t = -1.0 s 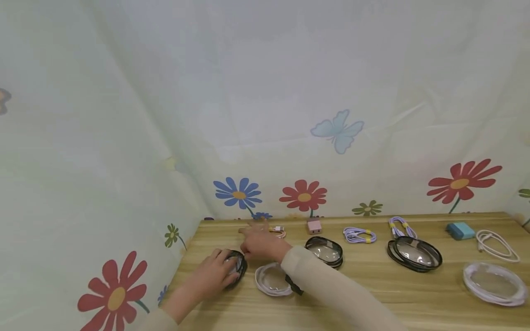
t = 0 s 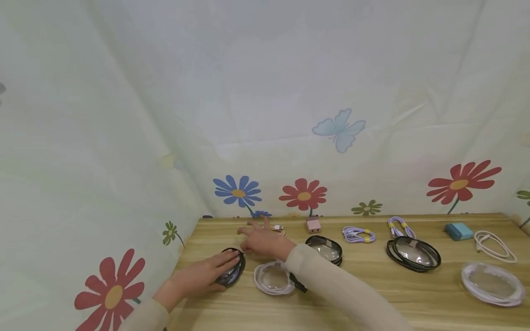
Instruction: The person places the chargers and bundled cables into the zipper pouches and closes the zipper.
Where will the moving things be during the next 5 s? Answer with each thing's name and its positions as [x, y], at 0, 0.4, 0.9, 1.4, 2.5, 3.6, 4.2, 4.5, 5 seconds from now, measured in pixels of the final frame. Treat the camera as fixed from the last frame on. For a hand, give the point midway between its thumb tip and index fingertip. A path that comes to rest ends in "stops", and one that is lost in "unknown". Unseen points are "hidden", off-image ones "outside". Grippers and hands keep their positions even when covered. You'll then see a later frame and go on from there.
small black-rimmed clear zipper pouch: [231, 267] [233, 268] [236, 259] [239, 255] [236, 249] [232, 256] [233, 251] [231, 247] [230, 245]
left hand: [229, 270] [231, 268] [236, 257] [237, 257] [239, 249] [235, 257] [233, 250] [233, 244] [232, 245]

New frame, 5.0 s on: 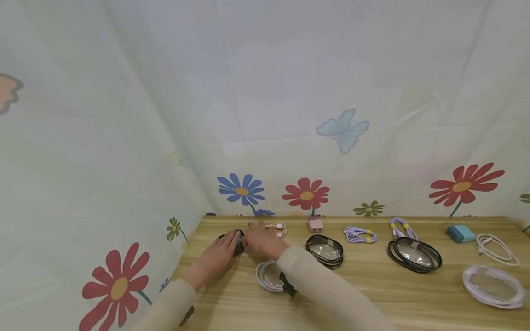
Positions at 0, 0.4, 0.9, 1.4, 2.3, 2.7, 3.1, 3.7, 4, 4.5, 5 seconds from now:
small black-rimmed clear zipper pouch: [233, 242] [231, 244] [230, 243] [227, 240] [216, 239] stops
small white-rimmed clear zipper pouch: [273, 276] [273, 276] [273, 276] [273, 276] [273, 276] [273, 276] [280, 276] [273, 275] [261, 271] [255, 273] [255, 271]
left hand: [234, 242] [235, 247] [234, 248] [228, 245] [222, 244] [264, 262] [282, 274] [272, 277] [257, 278] [256, 265] [258, 261]
right hand: [242, 246] [255, 248] [275, 244] [288, 239] [296, 240] [296, 241] [296, 242] [295, 244] stops

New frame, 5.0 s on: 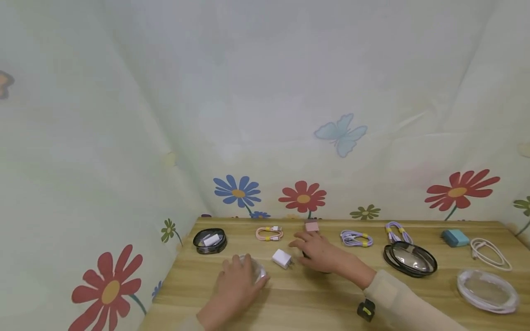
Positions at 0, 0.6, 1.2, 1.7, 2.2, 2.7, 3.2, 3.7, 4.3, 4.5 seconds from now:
small white-rimmed clear zipper pouch: [250, 273] [251, 273] [251, 273] [250, 275] [247, 277] [251, 268] [249, 261] stops
left hand: [253, 263] [251, 275] [249, 258] [250, 264] [251, 261] [252, 254] [248, 247] [249, 249] stops
right hand: [290, 249] [289, 250] [287, 250] [284, 253] [282, 253] [278, 250] [268, 234] [265, 229] [269, 237] [269, 237]

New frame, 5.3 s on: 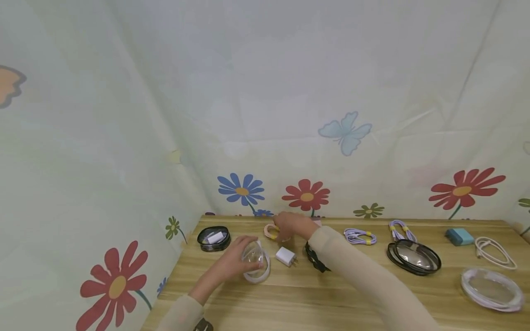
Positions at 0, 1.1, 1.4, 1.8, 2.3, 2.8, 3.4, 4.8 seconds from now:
pink bundled cable with yellow ties: [276, 232] [270, 242] [266, 249] [265, 254] [263, 256] [261, 254] [261, 255] [265, 260]
right hand: [272, 234] [270, 241] [264, 247] [268, 255] [264, 254] [261, 255] [259, 257] [270, 249]

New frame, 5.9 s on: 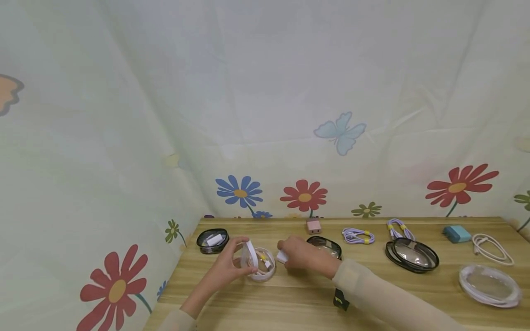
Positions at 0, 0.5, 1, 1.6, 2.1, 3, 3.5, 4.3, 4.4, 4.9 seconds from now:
white charger: [282, 257] [278, 252] [272, 252] [269, 253] [263, 253] [260, 259] [260, 260] [261, 261] [262, 262] [265, 263]
left hand: [249, 251] [248, 252] [250, 251] [250, 251] [249, 252] [248, 252] [250, 251] [262, 254] [265, 256] [269, 258]
right hand: [278, 256] [274, 253] [268, 253] [264, 253] [258, 255] [254, 260] [252, 259] [269, 244] [271, 243] [275, 248]

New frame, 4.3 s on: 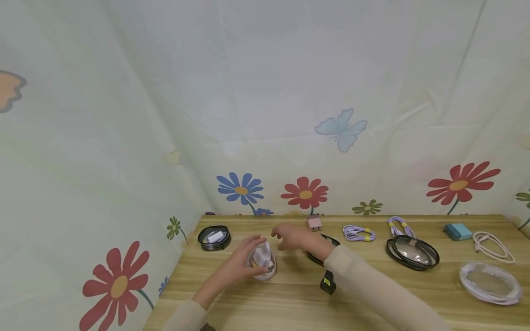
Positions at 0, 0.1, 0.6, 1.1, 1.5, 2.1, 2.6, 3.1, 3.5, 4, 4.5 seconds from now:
left hand: [263, 251] [266, 253] [269, 255] [268, 253] [271, 253] [255, 263] [252, 267] [257, 262] [260, 262] [260, 262] [263, 259]
right hand: [270, 241] [272, 240] [275, 245] [271, 258] [270, 257] [277, 243] [265, 250] [269, 250] [270, 251] [277, 263] [276, 261]

